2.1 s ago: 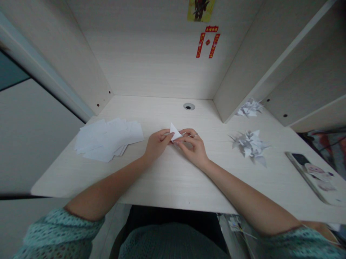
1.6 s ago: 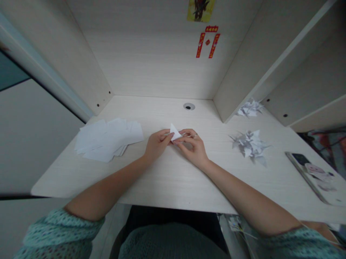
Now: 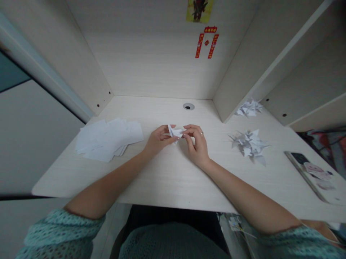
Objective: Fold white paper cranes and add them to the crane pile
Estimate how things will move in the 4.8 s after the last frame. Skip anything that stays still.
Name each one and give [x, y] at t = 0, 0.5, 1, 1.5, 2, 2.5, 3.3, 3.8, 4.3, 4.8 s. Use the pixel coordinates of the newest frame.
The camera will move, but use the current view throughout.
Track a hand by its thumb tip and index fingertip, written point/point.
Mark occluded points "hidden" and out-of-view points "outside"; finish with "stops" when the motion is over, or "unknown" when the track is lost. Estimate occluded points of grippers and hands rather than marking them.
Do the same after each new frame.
left hand: [179, 139]/[175, 127] [177, 137]/[174, 126] [179, 141]/[175, 127] [179, 143]/[178, 131] [180, 145]/[179, 132] [175, 134]/[174, 128] [172, 135]/[171, 123] [174, 138]/[173, 126] [177, 139]/[177, 133] [175, 135]/[177, 132]
right hand: [186, 136]/[182, 135] [184, 134]/[182, 132] [183, 136]/[182, 135] [182, 137]/[180, 136] [185, 136]/[183, 134] [184, 135]/[182, 130] [179, 140]/[180, 127] [182, 138]/[180, 130] [182, 139]/[177, 133] [176, 144]/[179, 126]

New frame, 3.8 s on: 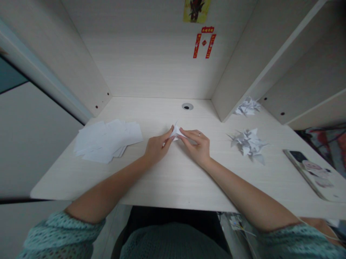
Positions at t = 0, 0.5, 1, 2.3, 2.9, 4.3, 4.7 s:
left hand: [174, 138]/[173, 127] [176, 140]/[176, 133] [174, 136]/[176, 133] [181, 147]/[177, 128] [176, 142]/[178, 131] [176, 141]/[177, 135] [176, 141]/[178, 135]
right hand: [181, 138]/[179, 130] [181, 139]/[176, 134] [175, 145]/[178, 127] [184, 136]/[179, 128] [182, 137]/[178, 133] [180, 138]/[176, 136] [179, 141]/[175, 136]

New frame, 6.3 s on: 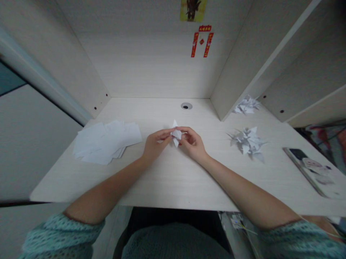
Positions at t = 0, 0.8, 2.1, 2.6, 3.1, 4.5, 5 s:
partly folded white paper crane: [176, 135] [175, 136] [174, 136] [174, 136] [174, 139] [172, 144] [171, 144]
right hand: [179, 138]/[176, 130] [177, 139]/[175, 133] [177, 138]/[177, 134] [178, 137]/[178, 133] [176, 138]/[177, 136] [174, 143]/[172, 136] [174, 143]/[174, 130]

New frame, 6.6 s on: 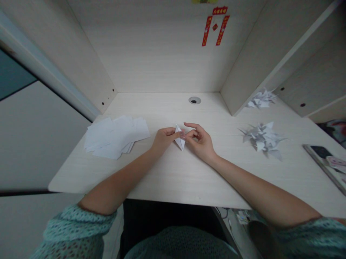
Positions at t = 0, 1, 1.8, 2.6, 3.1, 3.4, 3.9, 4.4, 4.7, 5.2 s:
partly folded white paper crane: [180, 139] [178, 137] [178, 137] [178, 135] [181, 132] [180, 136] [177, 130] [179, 133] [176, 131] [175, 130]
left hand: [186, 133]/[185, 133] [180, 129]/[181, 131] [160, 115]/[163, 116] [177, 126]/[178, 127] [185, 134]/[184, 133] [182, 131]/[182, 135] [177, 125]/[177, 129] [181, 131]/[181, 134] [177, 126]/[178, 131] [175, 125]/[176, 129]
right hand: [183, 137]/[185, 125] [177, 138]/[180, 142] [178, 139]/[181, 144] [178, 137]/[182, 143] [182, 134]/[182, 137] [180, 136]/[181, 141] [183, 134]/[181, 132] [179, 139]/[179, 144] stops

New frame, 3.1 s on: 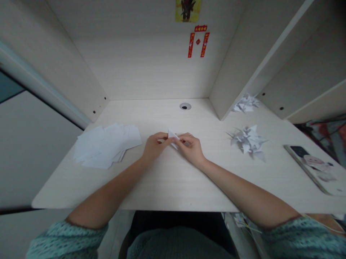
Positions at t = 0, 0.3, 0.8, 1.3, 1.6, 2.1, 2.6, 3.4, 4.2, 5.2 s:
partly folded white paper crane: [172, 138] [172, 142] [169, 137] [171, 139] [168, 137] [167, 137] [165, 137] [165, 137] [171, 138] [175, 133]
left hand: [176, 140]/[176, 139] [174, 137]/[173, 141] [168, 132]/[168, 136] [172, 137]/[172, 141] [168, 133]/[170, 137] [166, 131]/[168, 135] [164, 131]/[166, 133] [165, 130]/[166, 133] [171, 135]/[171, 138] [172, 138]/[174, 135]
right hand: [174, 140]/[174, 143] [171, 142]/[173, 147] [174, 141]/[173, 138] [171, 145]/[171, 150] [171, 145]/[170, 149] [170, 145]/[171, 150] [171, 144]/[171, 150] [179, 138]/[178, 139] [176, 139]/[177, 138] [178, 139]/[177, 134]

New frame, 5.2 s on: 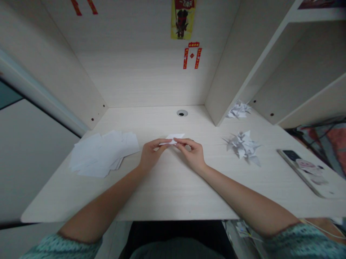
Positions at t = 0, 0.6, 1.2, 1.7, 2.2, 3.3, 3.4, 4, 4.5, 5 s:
left hand: [170, 144]/[172, 141] [169, 144]/[171, 142] [173, 146]/[173, 143] [171, 144]/[171, 142] [170, 143]/[170, 141] [169, 143]/[169, 139] [169, 143]/[169, 139] [169, 142]/[168, 139] [169, 142]/[168, 139] [167, 140]/[163, 133]

